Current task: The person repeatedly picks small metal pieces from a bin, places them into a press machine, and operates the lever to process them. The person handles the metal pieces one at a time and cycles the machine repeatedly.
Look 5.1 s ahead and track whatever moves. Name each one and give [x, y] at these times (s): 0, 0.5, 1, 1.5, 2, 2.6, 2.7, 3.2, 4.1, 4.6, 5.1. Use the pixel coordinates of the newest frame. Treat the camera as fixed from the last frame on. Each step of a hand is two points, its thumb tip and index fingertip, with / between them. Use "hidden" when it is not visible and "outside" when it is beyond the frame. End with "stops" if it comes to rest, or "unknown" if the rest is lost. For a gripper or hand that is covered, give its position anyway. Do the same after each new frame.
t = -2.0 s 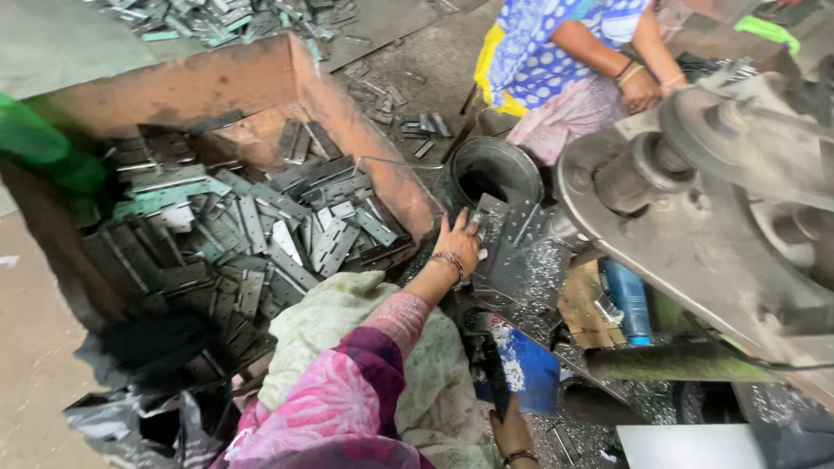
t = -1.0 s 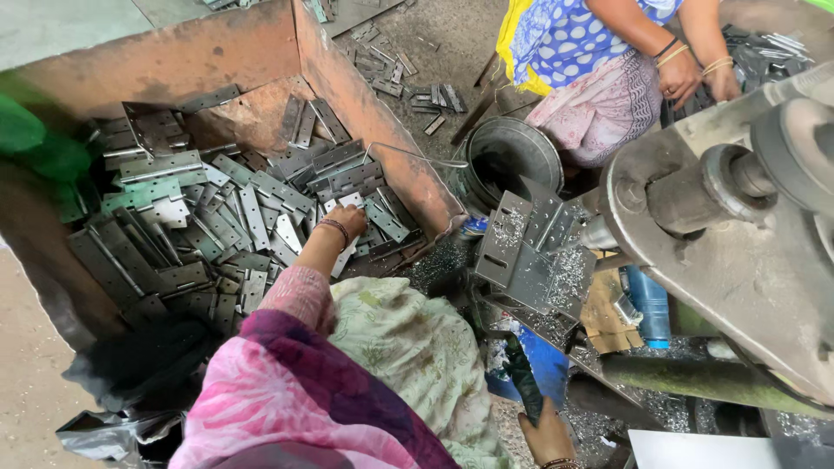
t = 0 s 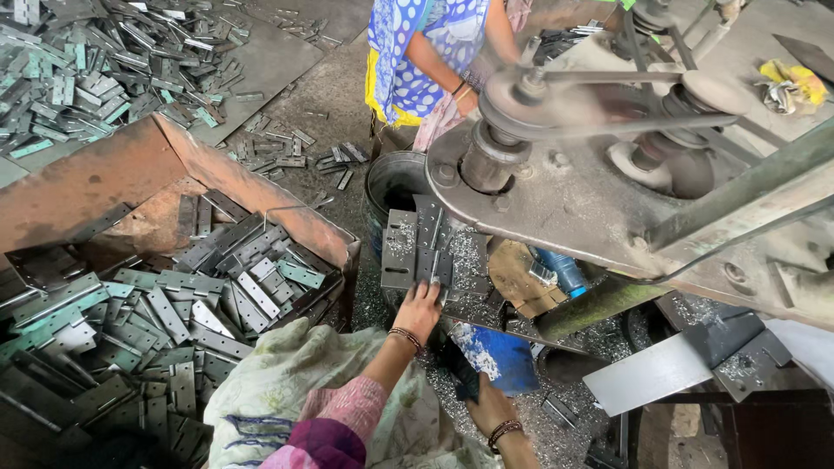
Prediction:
steel butt hinge: [434, 267] [428, 265] [430, 261] [430, 251] [431, 246] [435, 238] [437, 236] [430, 224] [432, 277] [460, 281] [433, 279]
steel butt hinge: [437, 229] [429, 220] [430, 218] [430, 208] hidden hidden hidden hidden hidden hidden hidden
black machine lever: [460, 369] [450, 371] [444, 377] [453, 361] [448, 370] [443, 374] [449, 377] [439, 377] [455, 373] stops
left hand: [433, 309]/[432, 301] [424, 299]/[421, 290] [425, 298]/[423, 283] [427, 286]/[422, 273] [425, 293]/[423, 277] [427, 278]/[424, 266] [425, 278]/[424, 265] [421, 268]/[419, 258] [420, 315]/[419, 304] [430, 286]/[433, 277] [416, 299]/[414, 287]
right hand: [471, 402]/[481, 383] [460, 404]/[475, 383] [457, 407]/[475, 387] [467, 402]/[481, 383] [464, 403]/[477, 383] [455, 413]/[471, 388] [462, 408]/[477, 388] [446, 413]/[465, 388] [465, 403]/[476, 383] [482, 315]/[489, 304] [449, 319]/[449, 299]

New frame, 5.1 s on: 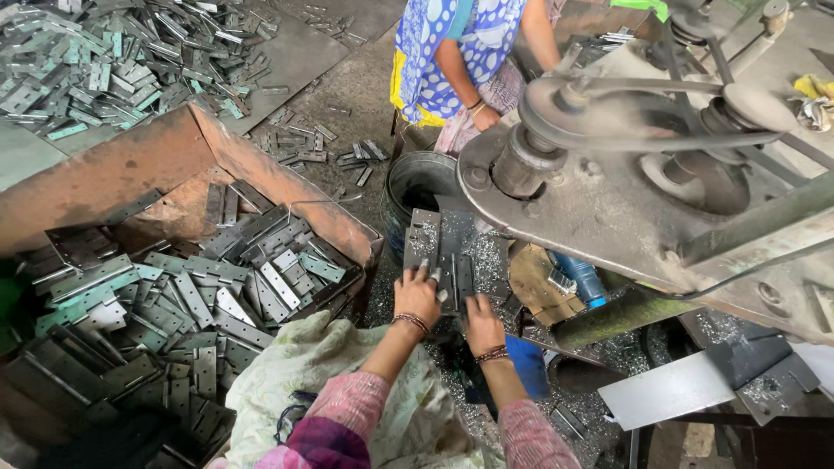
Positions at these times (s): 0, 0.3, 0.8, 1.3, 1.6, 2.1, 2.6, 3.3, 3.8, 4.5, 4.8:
steel butt hinge: [455, 278] [453, 270] [455, 269] [453, 264] [452, 261] [448, 251] [449, 240] [452, 231] [456, 230] stops
black machine lever: [469, 374] [458, 360] [464, 378] [464, 374] [457, 373] [455, 379] [466, 362] [468, 367] [458, 379] [479, 371] [485, 378]
left hand: [435, 297]/[434, 285] [445, 303]/[442, 289] [447, 297]/[442, 292] [446, 294]/[441, 286] [443, 295]/[439, 287] [442, 286]/[435, 278] [443, 283]/[438, 272] [442, 273]/[439, 259] [443, 269]/[444, 250] [296, 300]/[303, 294] [302, 300]/[312, 298]
right hand: [467, 318]/[468, 298] [467, 354]/[479, 326] [474, 413]/[490, 391] [471, 408]/[488, 385] [466, 410]/[484, 388] [466, 411]/[484, 384] [479, 403]/[494, 387] [480, 407]/[494, 390] [466, 408]/[486, 385] [487, 406]/[504, 386] [489, 412]/[508, 387]

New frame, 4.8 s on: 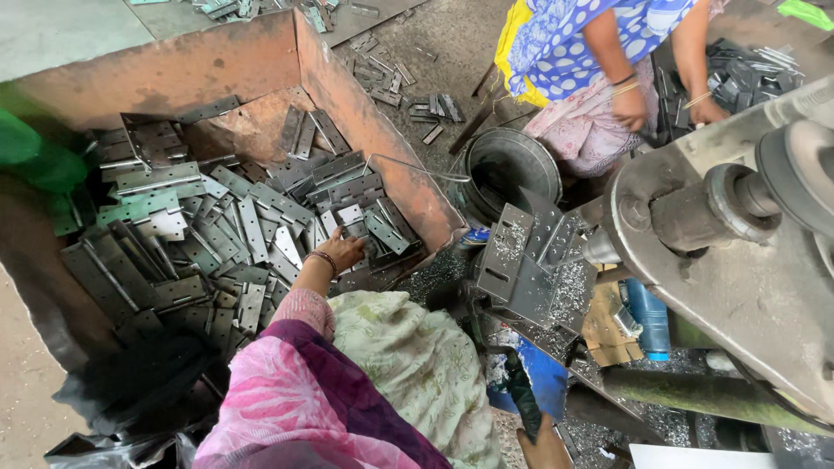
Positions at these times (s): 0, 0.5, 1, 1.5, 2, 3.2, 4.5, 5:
steel butt hinge: [349, 221] [361, 224] [526, 305] [549, 292] [546, 277] [553, 264] [555, 236] [560, 244]
black machine lever: [523, 395] [514, 388] [511, 381] [517, 378] [497, 385] [507, 380] [493, 383] [527, 374]
left hand: [349, 258]/[357, 257] [359, 235]/[372, 225] [505, 264]/[502, 247] [514, 302]/[507, 289] [516, 299]/[511, 286] [519, 290]/[517, 274] [521, 274]/[518, 261] [519, 283]/[514, 269]
right hand: [516, 427]/[539, 407] [512, 422]/[531, 408] [513, 422]/[535, 404] [518, 414]/[538, 401] [501, 417]/[520, 402] [509, 419]/[529, 405] [490, 420]/[511, 402] [531, 409]/[548, 396]

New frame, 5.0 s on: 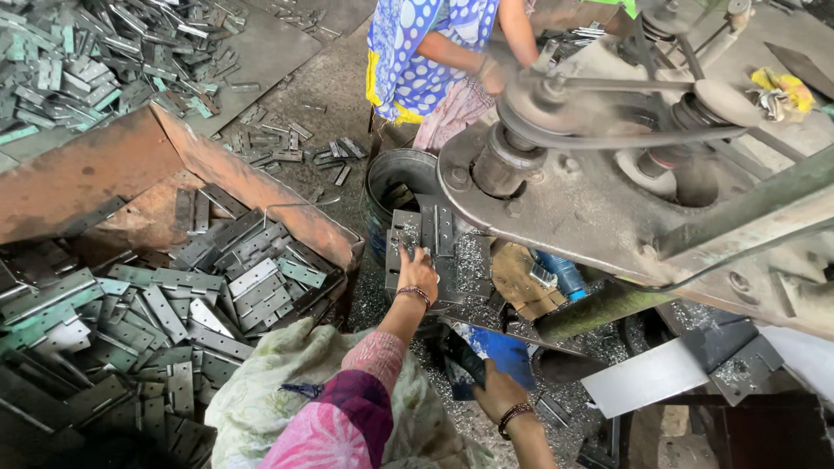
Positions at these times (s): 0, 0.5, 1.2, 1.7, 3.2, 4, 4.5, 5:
steel butt hinge: [437, 231] [443, 229] [443, 252] [443, 279] [437, 276] [438, 264] [441, 255] [438, 240]
black machine lever: [464, 357] [469, 359] [470, 356] [466, 353] [469, 367] [454, 374] [453, 380] [456, 373]
left hand: [430, 278]/[425, 268] [436, 264]/[433, 253] [434, 292]/[432, 280] [429, 313]/[425, 300] [435, 310]/[430, 292] [428, 293]/[424, 284] [429, 288]/[426, 274] [428, 284]/[425, 272]
right hand: [475, 388]/[489, 370] [479, 386]/[493, 367] [476, 382]/[491, 362] [476, 378]/[492, 362] [457, 337]/[461, 311] [462, 402]/[478, 376] [455, 408]/[473, 383] [463, 405]/[479, 382]

